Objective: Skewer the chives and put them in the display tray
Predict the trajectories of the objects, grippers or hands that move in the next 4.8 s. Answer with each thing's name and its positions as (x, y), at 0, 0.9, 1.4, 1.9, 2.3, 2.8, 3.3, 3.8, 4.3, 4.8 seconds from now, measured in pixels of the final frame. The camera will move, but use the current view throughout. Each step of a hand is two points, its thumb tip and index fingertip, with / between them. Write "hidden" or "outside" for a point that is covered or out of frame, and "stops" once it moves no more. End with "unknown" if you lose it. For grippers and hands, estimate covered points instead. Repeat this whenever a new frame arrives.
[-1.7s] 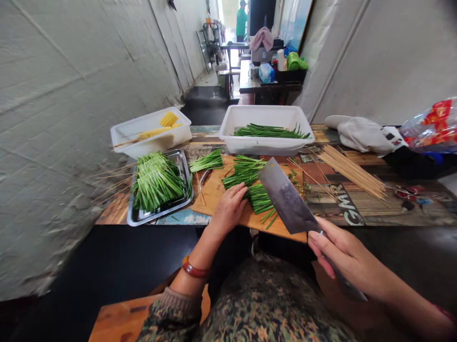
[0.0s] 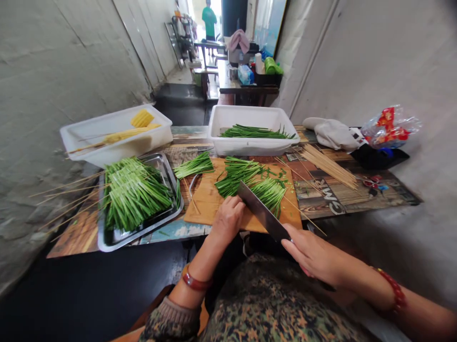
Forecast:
steel cleaver: (271, 221) (324, 180) (317, 182) (313, 182) stops
skewer of chives: (268, 196) (288, 191) (288, 191) (276, 196) (284, 191) (293, 185) (298, 183) (283, 209) (189, 246) (118, 204)
left hand: (243, 206)/(246, 211) (271, 169)/(276, 170) (252, 181)/(252, 181) (235, 198)/(236, 198) (245, 187)/(241, 176) (276, 180)/(262, 188) (283, 179)/(272, 183) (289, 198)/(272, 203) (188, 228)/(201, 218) (91, 207)/(86, 204)
right hand: (284, 242)/(279, 243) (339, 202)/(334, 189) (327, 202)/(323, 193) (293, 202)/(296, 205) (303, 196)/(302, 201) (301, 184)/(296, 189) (296, 175)/(295, 187) (285, 192)/(281, 190) (221, 203)/(219, 205) (144, 182)/(146, 186)

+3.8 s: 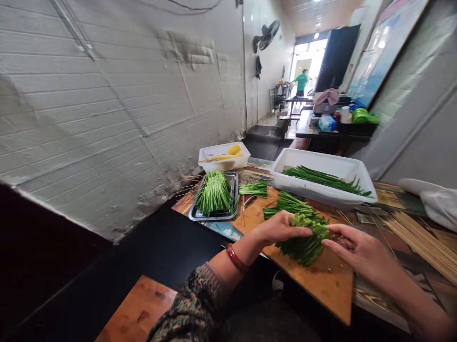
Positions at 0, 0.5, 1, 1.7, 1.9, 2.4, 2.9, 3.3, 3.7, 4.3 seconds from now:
skewer of chives: (305, 237) (242, 227) (212, 193) (204, 197) (181, 203) (201, 207) (217, 210) (210, 205) (215, 200) (213, 193)
left hand: (318, 237)/(306, 240) (239, 219)/(247, 221) (201, 189)/(199, 186) (195, 198)/(186, 186) (196, 206)/(165, 195) (194, 204)/(201, 196) (207, 211)/(217, 200) (200, 196)/(205, 195) (200, 192)/(201, 183) (223, 201)/(221, 187)
right hand: (324, 237)/(324, 236) (263, 217)/(262, 219) (225, 185)/(224, 188) (220, 201)/(217, 205) (200, 223)/(193, 222) (213, 202)/(203, 200) (209, 200)/(212, 199) (206, 191)/(209, 193) (227, 191)/(226, 186) (224, 198)/(218, 194)

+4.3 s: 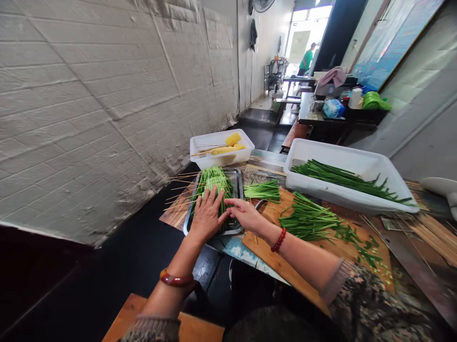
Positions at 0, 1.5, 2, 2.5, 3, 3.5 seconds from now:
skewer of chives: (262, 191) (313, 220) (368, 246) (395, 282) (384, 269) (388, 310)
left hand: (228, 210)/(224, 191) (301, 223)/(293, 203) (376, 255)/(362, 246) (427, 303)/(394, 287) (340, 248)/(329, 239) (337, 238)/(325, 227)
right hand: (230, 208)/(221, 201) (319, 207)/(300, 207) (381, 235)/(356, 238) (413, 267)/(400, 270) (425, 269)/(412, 272) (402, 296)/(385, 293)

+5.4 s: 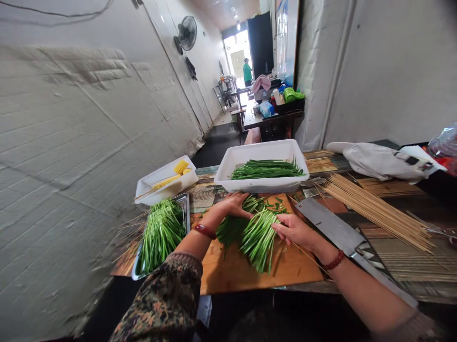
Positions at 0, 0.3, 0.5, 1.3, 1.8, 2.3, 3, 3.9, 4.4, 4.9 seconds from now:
skewer of chives: (260, 236) (262, 234) (262, 234) (263, 234) (266, 242) (271, 227) (259, 237) (259, 241) (260, 239) (263, 228)
pile of loose cut chives: (234, 224) (232, 223) (238, 223) (229, 236) (219, 232) stops
single chive stalk: hidden hidden hidden hidden (248, 227) (258, 210) (261, 203) (268, 210) (258, 201) hidden
left hand: (252, 220)/(249, 196) (243, 217)/(243, 207) (235, 226)/(239, 218) (242, 209)/(245, 212) (258, 215)/(256, 221) (263, 205)/(262, 211) (263, 201)/(263, 210) (268, 207)/(269, 217) (259, 197)/(259, 208) (267, 208)/(270, 213)
right hand: (270, 227)/(278, 234) (271, 225)/(281, 232) (272, 225)/(282, 233) (273, 225)/(283, 234) (277, 229)/(288, 240) (281, 216)/(288, 226) (273, 224)/(267, 227) (273, 226)/(266, 232) (273, 223)/(268, 231) (275, 216)/(271, 223)

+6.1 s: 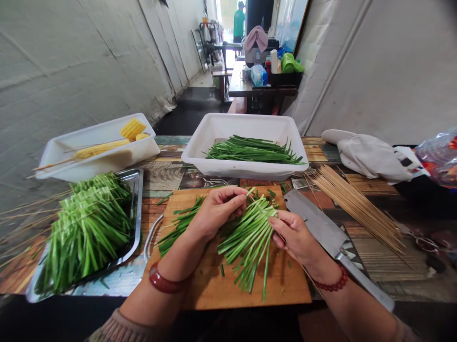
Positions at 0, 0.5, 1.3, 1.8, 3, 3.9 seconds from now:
left hand: (250, 197)/(250, 198) (249, 195)/(247, 201) (250, 199)/(247, 206) (251, 203)/(248, 212) (216, 187)/(217, 190) (210, 202)/(215, 203)
right hand: (266, 219)/(272, 234) (266, 220)/(272, 236) (265, 221)/(272, 238) (264, 221)/(271, 237) (261, 226)/(259, 232) (262, 226)/(264, 237)

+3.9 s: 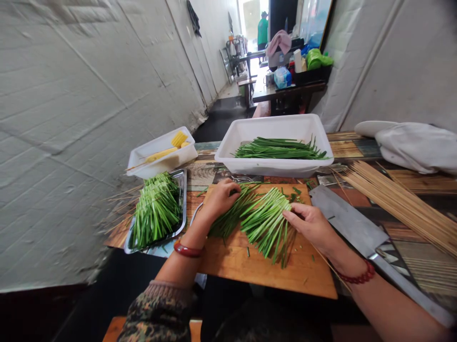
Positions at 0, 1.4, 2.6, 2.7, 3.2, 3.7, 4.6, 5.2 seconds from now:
single chive stalk: hidden (253, 197) (259, 186) (261, 186) (258, 186) (259, 187) (260, 192) hidden
left hand: (237, 192)/(241, 193) (251, 201)/(251, 199) (263, 189)/(260, 189) (263, 188)/(261, 191) (261, 187)/(260, 190) (261, 189)/(259, 193) (264, 195)/(260, 201) (239, 180)/(248, 189)
right hand: (282, 212)/(285, 223) (280, 212)/(284, 224) (280, 213)/(277, 222) (279, 212)/(274, 219) (279, 213)/(274, 219) (278, 213)/(274, 221) (277, 214)/(279, 224) (287, 210)/(295, 221)

